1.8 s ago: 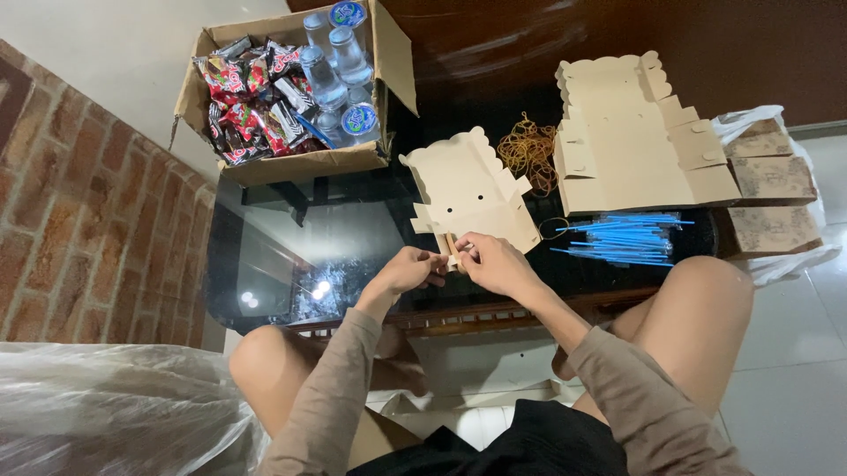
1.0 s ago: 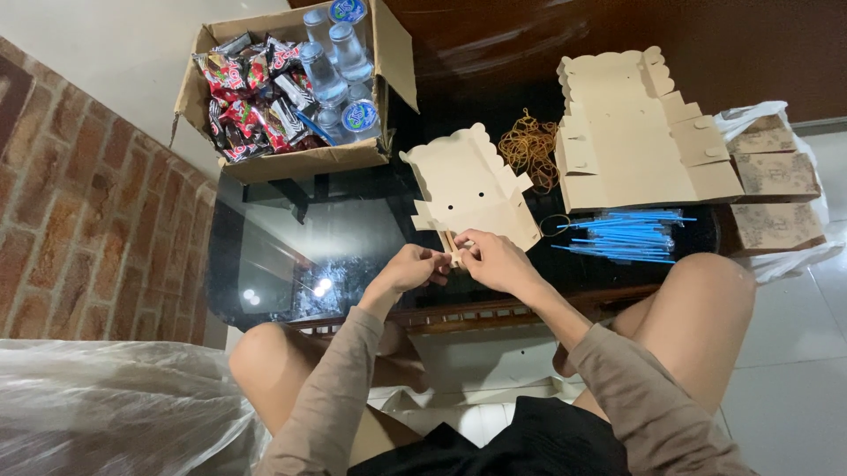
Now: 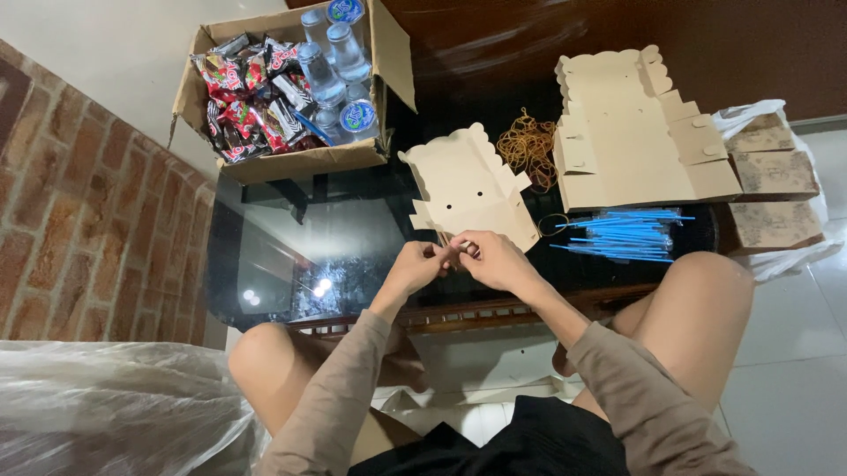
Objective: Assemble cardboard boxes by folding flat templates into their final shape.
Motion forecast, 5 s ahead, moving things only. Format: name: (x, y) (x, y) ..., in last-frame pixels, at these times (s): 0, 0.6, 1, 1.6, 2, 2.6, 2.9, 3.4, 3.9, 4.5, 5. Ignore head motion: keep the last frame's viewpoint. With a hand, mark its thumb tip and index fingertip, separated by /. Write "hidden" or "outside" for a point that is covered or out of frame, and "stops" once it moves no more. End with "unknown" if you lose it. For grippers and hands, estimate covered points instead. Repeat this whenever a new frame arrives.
small kraft cardboard box with scalloped lid: (470, 194) (468, 195) (468, 197) (461, 196) (460, 195) (462, 194) (461, 195) (460, 207) (460, 207) (460, 211) (461, 216)
left hand: (453, 249)/(451, 264) (448, 251)/(447, 265) (454, 251)/(450, 261) (471, 271)/(465, 255) (464, 263)/(452, 262) (432, 261)/(440, 252) (427, 263)/(438, 241) (432, 280)/(423, 279) (400, 221)/(389, 211) (415, 245)/(424, 231) (423, 232)/(428, 223)
right hand: (462, 258)/(451, 251) (464, 258)/(451, 249) (464, 256)/(456, 248) (489, 264)/(484, 242) (496, 263)/(491, 254) (504, 250)/(499, 241) (501, 253)/(507, 254) (503, 264)/(520, 272) (524, 197)/(529, 188) (513, 225)/(494, 222) (498, 224)/(492, 225)

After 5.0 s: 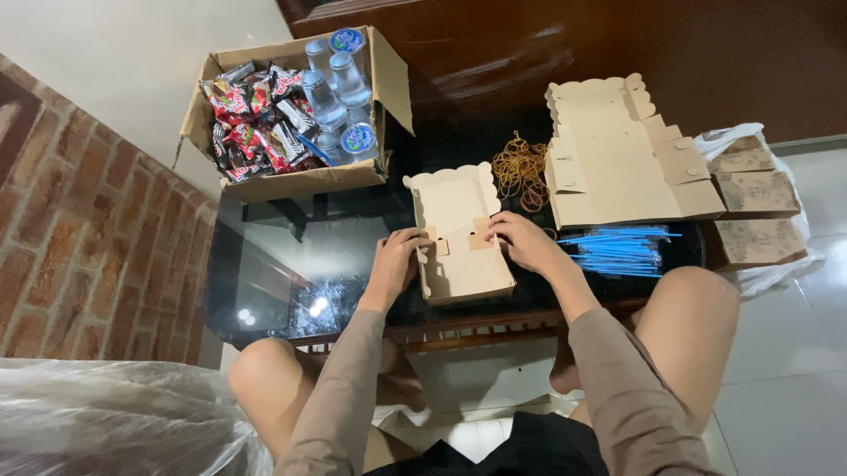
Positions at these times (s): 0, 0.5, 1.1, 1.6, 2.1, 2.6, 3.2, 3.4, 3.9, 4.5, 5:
left hand: (422, 250)/(426, 242) (420, 253)/(422, 228) (421, 255)/(420, 254) (420, 272)/(420, 262) (414, 260)/(421, 232) (436, 247)/(426, 223) (426, 248)/(438, 227) (428, 248)/(438, 229) (434, 243)/(433, 229) (436, 248)/(436, 227) (424, 257)/(427, 213)
right hand: (495, 242)/(489, 243) (496, 243)/(490, 220) (507, 245)/(495, 249) (515, 252)/(496, 255) (504, 231)/(490, 230) (488, 240)/(487, 208) (498, 241)/(485, 221) (489, 239)/(485, 224) (478, 248)/(490, 213) (489, 234)/(502, 207) (499, 240)/(520, 200)

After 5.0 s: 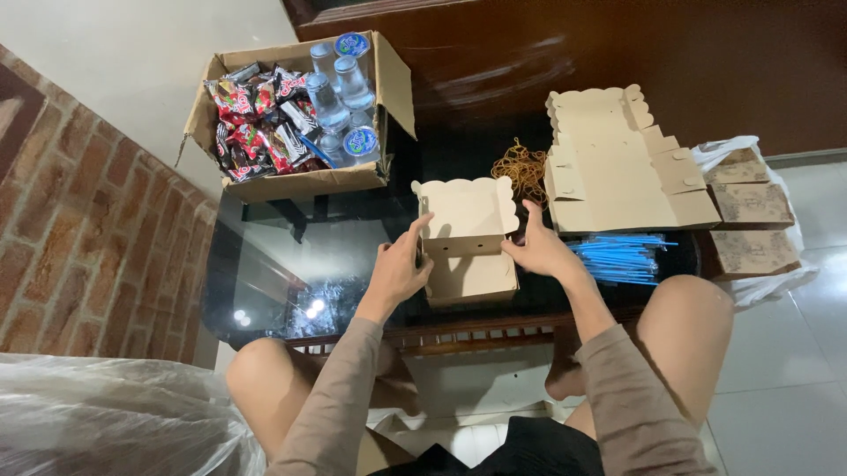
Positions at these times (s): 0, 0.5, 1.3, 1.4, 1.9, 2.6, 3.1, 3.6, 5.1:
small kraft cardboard box with scalloped lid: (467, 243) (465, 243) (438, 251) stops
left hand: (425, 262)/(430, 217) (453, 252)/(455, 250) (471, 252)/(470, 257) (469, 254)/(470, 255) (465, 257)/(471, 260) (472, 251)/(475, 257) (469, 251)/(471, 256) (475, 256)/(478, 260) (467, 258)/(473, 263)
right hand: (500, 246)/(522, 207) (500, 248)/(505, 245) (475, 256)/(473, 256) (478, 255)/(474, 256) (472, 253)/(479, 259) (478, 249)/(477, 266) (471, 253)/(476, 265) (476, 259)/(481, 264) (466, 253)/(476, 263)

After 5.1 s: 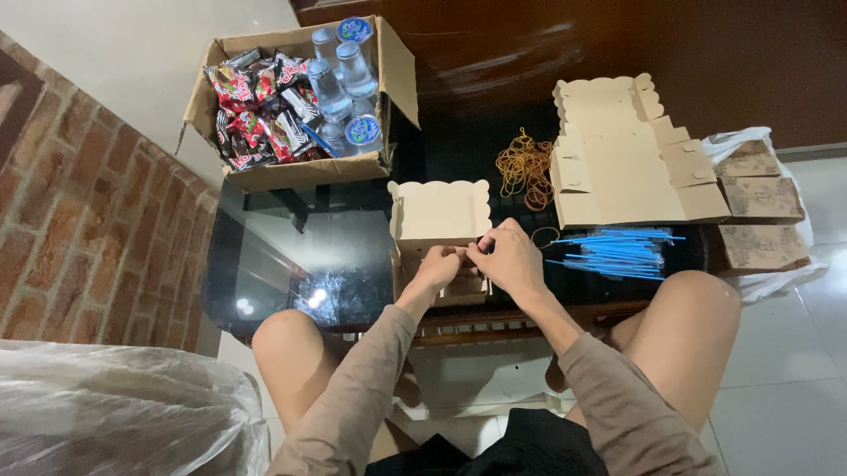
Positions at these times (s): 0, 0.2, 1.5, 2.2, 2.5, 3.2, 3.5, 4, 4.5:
small kraft cardboard box with scalloped lid: (441, 245) (442, 244) (479, 245) (482, 243) stops
left hand: (471, 253)/(477, 258) (475, 252)/(476, 251) (439, 249)/(443, 249) (442, 256)/(442, 254) (438, 257)/(435, 251) (436, 255)/(434, 254) (436, 252)/(435, 253) (423, 256)/(428, 262) (440, 247)/(439, 257)
right hand: (470, 247)/(480, 257) (474, 249)/(483, 258) (515, 242)/(526, 222) (455, 244)/(446, 239) (451, 247)/(440, 240) (436, 242)/(443, 265) (437, 246)/(446, 264) (442, 254)/(443, 252) (444, 252)/(444, 250)

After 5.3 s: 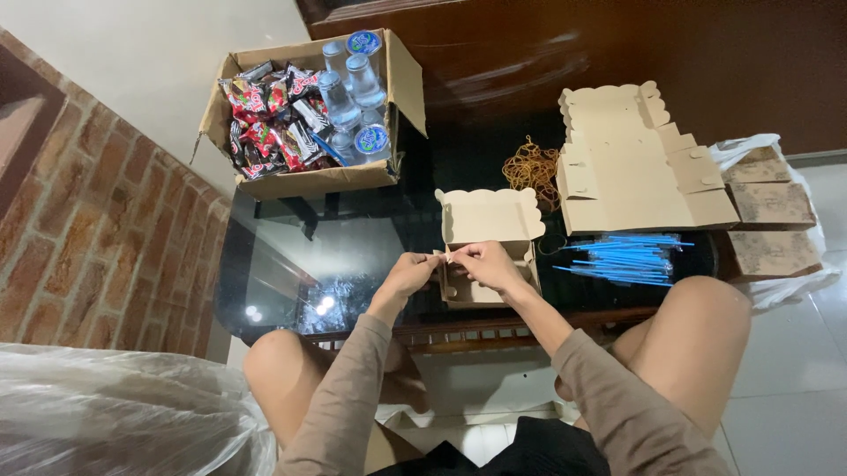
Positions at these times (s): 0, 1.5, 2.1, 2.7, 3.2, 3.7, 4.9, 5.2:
left hand: (443, 257)/(442, 263) (446, 256)/(444, 263) (444, 258)/(444, 263) (446, 253)/(442, 259) (448, 254)/(442, 261) (449, 258)/(440, 262) (449, 239)/(426, 231) (448, 229)/(425, 221)
right hand: (452, 257)/(450, 256) (453, 262)/(452, 262) (450, 258)/(449, 261) (452, 262)/(453, 263) (452, 262)/(450, 262) (465, 277)/(455, 265) (542, 213)/(537, 209) (544, 213)/(535, 208)

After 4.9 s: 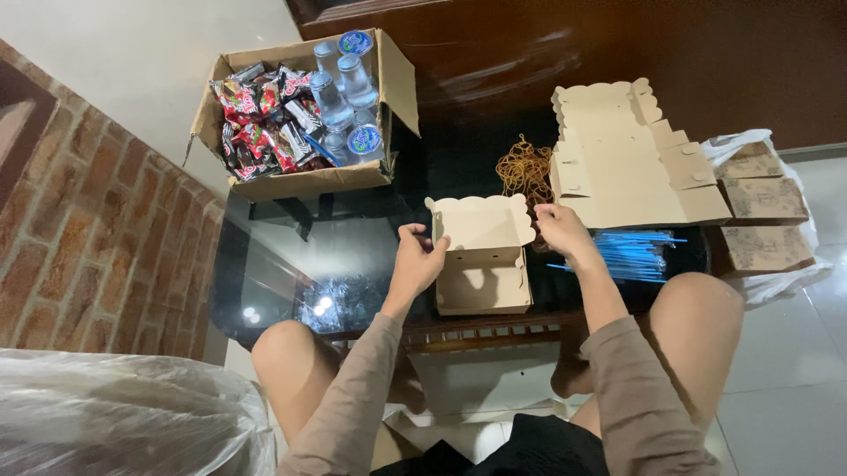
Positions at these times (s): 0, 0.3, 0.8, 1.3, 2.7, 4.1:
left hand: (447, 240)/(423, 232) (445, 231)/(422, 223) (425, 210)/(426, 213) (437, 216)/(409, 202) (505, 207)/(511, 174) (421, 222)/(425, 202)
right hand: (539, 213)/(534, 209) (541, 213)/(533, 208) (537, 211)/(535, 201) (520, 218)/(526, 208) (526, 207)/(518, 207) (510, 227)/(518, 190)

